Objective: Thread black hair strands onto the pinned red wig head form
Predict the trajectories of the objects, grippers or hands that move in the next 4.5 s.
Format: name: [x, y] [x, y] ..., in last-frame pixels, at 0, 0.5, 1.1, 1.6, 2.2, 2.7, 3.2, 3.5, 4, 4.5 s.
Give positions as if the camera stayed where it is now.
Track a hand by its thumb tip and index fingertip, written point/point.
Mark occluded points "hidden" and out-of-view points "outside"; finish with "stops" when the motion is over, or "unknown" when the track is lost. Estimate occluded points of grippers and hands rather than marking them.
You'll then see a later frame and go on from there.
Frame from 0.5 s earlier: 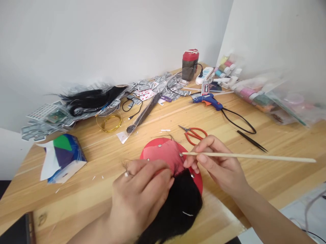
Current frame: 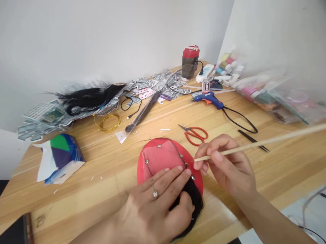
long wooden hook needle: [262, 143] [201, 191] [268, 149] [255, 169] [255, 174] [256, 165] [235, 137] [230, 136] [227, 137] [227, 136]
small bunch of black hair strands: hidden hidden hidden hidden hidden hidden [183, 188] [186, 172] [183, 172] hidden
left hand: [185, 197]/[187, 201] [181, 210]/[189, 206] [179, 207]/[186, 207] [182, 204]/[190, 209] [183, 205]/[187, 211] [183, 205]/[187, 213] [183, 193]/[188, 193] [182, 175]/[182, 192] [177, 174]/[170, 190] [178, 172]/[171, 184]
right hand: [213, 151]/[210, 155] [181, 163]/[175, 163] [228, 124]/[215, 120] [195, 168]/[204, 172] [194, 169]/[205, 174] [192, 167]/[205, 172] [194, 153]/[197, 160] [195, 153]/[198, 160] [195, 154]/[197, 158] [195, 154]/[197, 157]

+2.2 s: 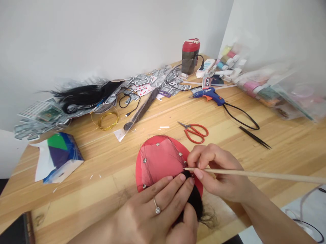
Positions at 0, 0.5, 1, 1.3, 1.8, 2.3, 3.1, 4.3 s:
long wooden hook needle: [257, 174] [259, 165] [237, 134] [232, 134] [228, 135] [228, 134] [218, 134] [232, 138]
small bunch of black hair strands: hidden hidden [181, 189] [184, 172] [182, 171] hidden hidden [167, 176]
left hand: [181, 205]/[186, 211] [182, 205]/[186, 213] [181, 195]/[186, 193] [181, 175]/[180, 193] [176, 173]/[168, 190] [176, 171]/[169, 183] [161, 185]/[157, 197] [163, 178]/[175, 188]
right hand: [194, 168]/[204, 174] [191, 166]/[204, 172] [193, 152]/[197, 159] [194, 152]/[197, 158] [194, 153]/[196, 157] [194, 153]/[196, 155] [192, 148]/[195, 152] [195, 159]/[198, 161]

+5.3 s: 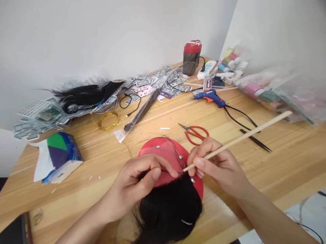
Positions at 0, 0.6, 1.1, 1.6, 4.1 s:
long wooden hook needle: [237, 140] [234, 140] [236, 138] [232, 137] [213, 192]
small bunch of black hair strands: [164, 170] [165, 171] [168, 175] [169, 176] hidden
left hand: [165, 166]/[165, 186] [165, 167]/[169, 185] [167, 172]/[168, 190] [167, 173]/[173, 189] [161, 193]/[165, 208]
right hand: [194, 157]/[200, 164] [194, 158]/[203, 165] [195, 155]/[207, 167] [195, 151]/[205, 162] [190, 173]/[178, 158]

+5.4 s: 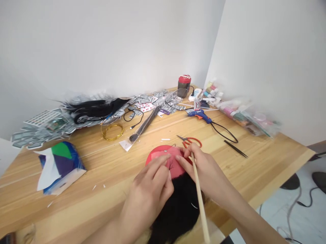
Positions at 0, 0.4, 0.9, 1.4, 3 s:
long wooden hook needle: [200, 197] [196, 178] [188, 182] outside [274, 230]
small bunch of black hair strands: [171, 167] [167, 156] [167, 158] [169, 164] hidden
left hand: [165, 170]/[172, 172] [160, 162]/[169, 163] [163, 167]/[171, 169] [163, 169]/[171, 172] [202, 223]/[195, 226]
right hand: [179, 154]/[187, 158] [179, 148]/[190, 146] [165, 151]/[180, 147] [267, 198]/[292, 210] [218, 203]/[225, 206]

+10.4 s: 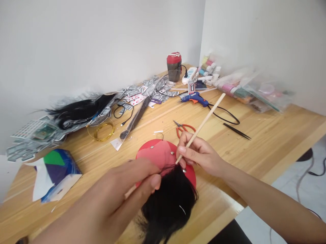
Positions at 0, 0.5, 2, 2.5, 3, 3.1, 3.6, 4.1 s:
long wooden hook needle: [201, 129] [201, 129] [202, 129] [201, 128] [202, 127] [202, 127] [197, 128] [194, 129]
small bunch of black hair strands: [166, 169] [172, 161] hidden [175, 167] hidden hidden hidden hidden
left hand: [157, 180]/[159, 180] [167, 160]/[174, 163] [113, 175]/[117, 182] [172, 169]/[172, 186] [168, 166]/[166, 177] [168, 166]/[166, 177] [157, 183]/[161, 183] [153, 187]/[158, 188]

